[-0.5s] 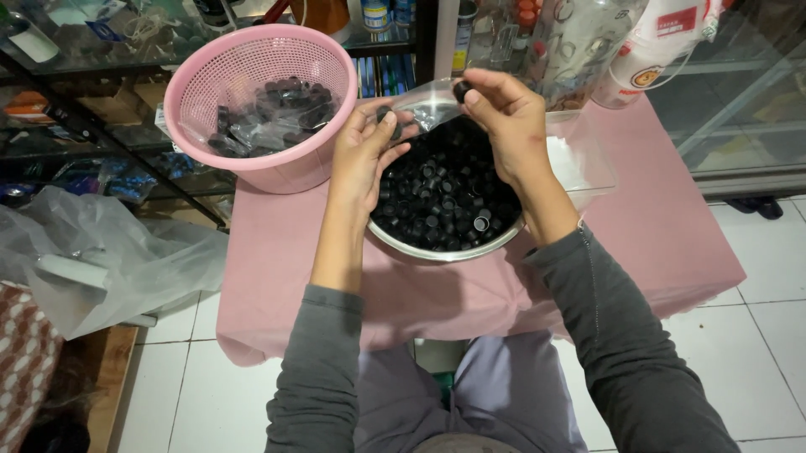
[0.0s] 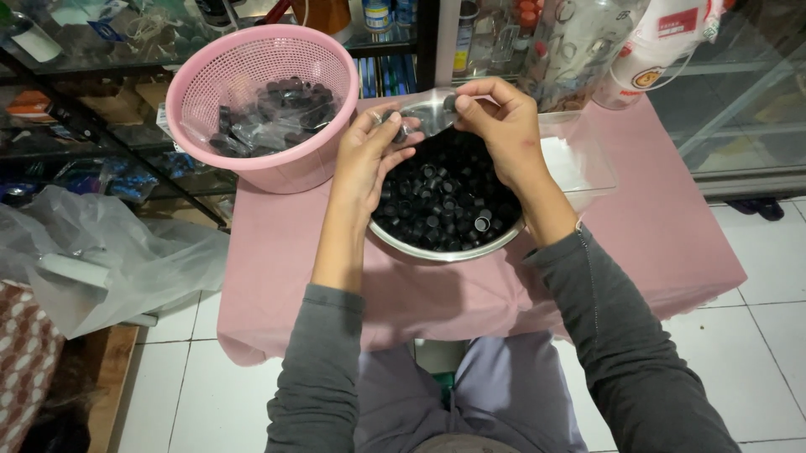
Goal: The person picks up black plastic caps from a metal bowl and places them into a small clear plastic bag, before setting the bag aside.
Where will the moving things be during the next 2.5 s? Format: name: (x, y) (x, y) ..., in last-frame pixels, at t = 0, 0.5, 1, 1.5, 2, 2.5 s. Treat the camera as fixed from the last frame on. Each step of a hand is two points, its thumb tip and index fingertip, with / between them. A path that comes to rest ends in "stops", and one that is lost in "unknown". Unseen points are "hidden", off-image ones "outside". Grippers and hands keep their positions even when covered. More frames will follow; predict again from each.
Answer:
black plastic cap: (451, 104) (433, 115) (421, 124) (416, 134) stops
left hand: (398, 116)/(400, 109) (395, 114)/(398, 108) (410, 122)/(408, 112) stops
right hand: (456, 99)/(458, 96) (448, 109)/(446, 96) (433, 127)/(426, 114) (424, 137)/(421, 124) (429, 128)/(434, 129) (432, 129)/(423, 121)

